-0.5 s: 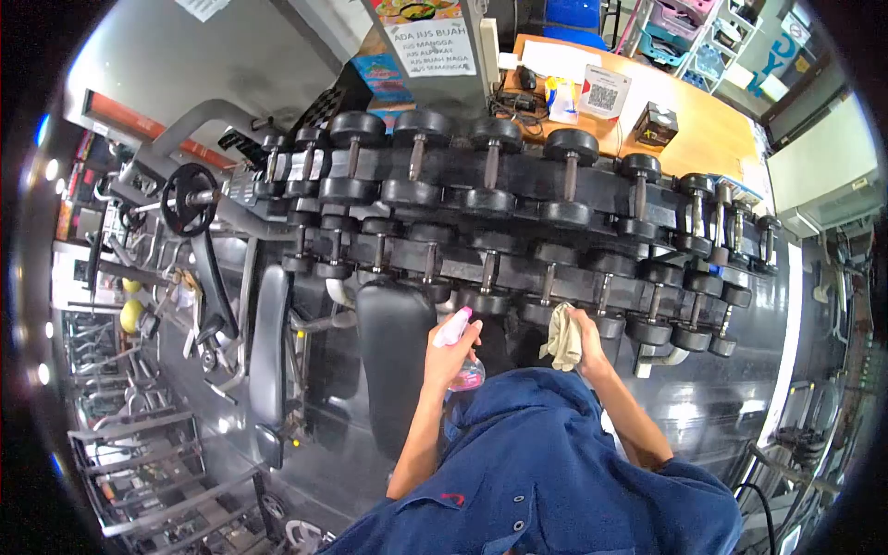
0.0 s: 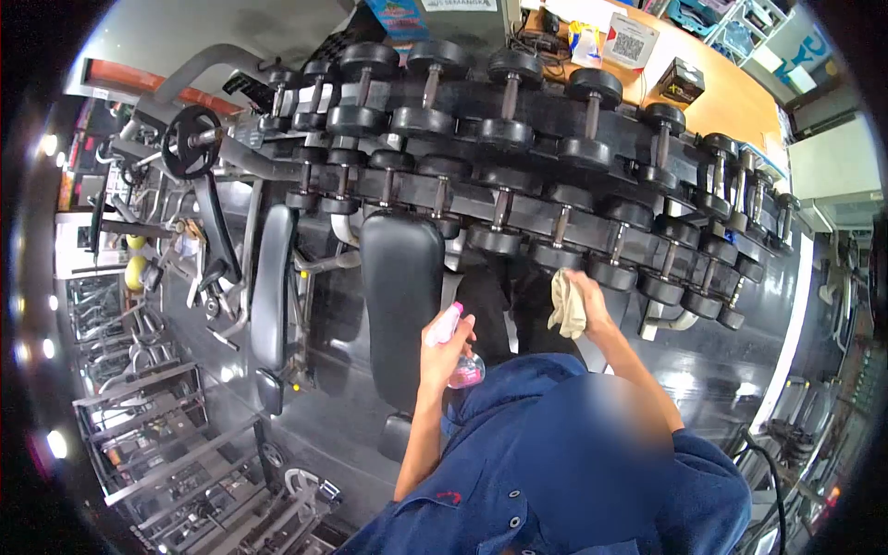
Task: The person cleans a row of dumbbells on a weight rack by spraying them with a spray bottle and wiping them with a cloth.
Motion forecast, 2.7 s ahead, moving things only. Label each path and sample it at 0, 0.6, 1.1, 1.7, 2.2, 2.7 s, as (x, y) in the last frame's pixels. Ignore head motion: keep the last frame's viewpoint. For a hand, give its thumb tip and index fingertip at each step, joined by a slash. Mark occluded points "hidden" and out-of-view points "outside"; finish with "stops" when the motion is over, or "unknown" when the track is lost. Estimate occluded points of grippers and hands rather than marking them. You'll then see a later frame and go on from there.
pink spray bottle: (459, 350) (407, 384) (379, 432) (354, 393) (354, 360) (378, 307)
beige cleaning cloth: (566, 304) (547, 346) (452, 395) (398, 267) (399, 255) (405, 255)
left hand: (471, 320)/(468, 323) (414, 355)/(412, 357) (384, 409)/(383, 412) (353, 368)/(356, 373) (350, 331)/(354, 336) (393, 275)/(391, 282)
right hand: (570, 271)/(560, 285) (557, 317)/(544, 326) (455, 394)/(454, 377) (383, 257)/(389, 246) (387, 247)/(390, 247) (385, 247)/(393, 242)

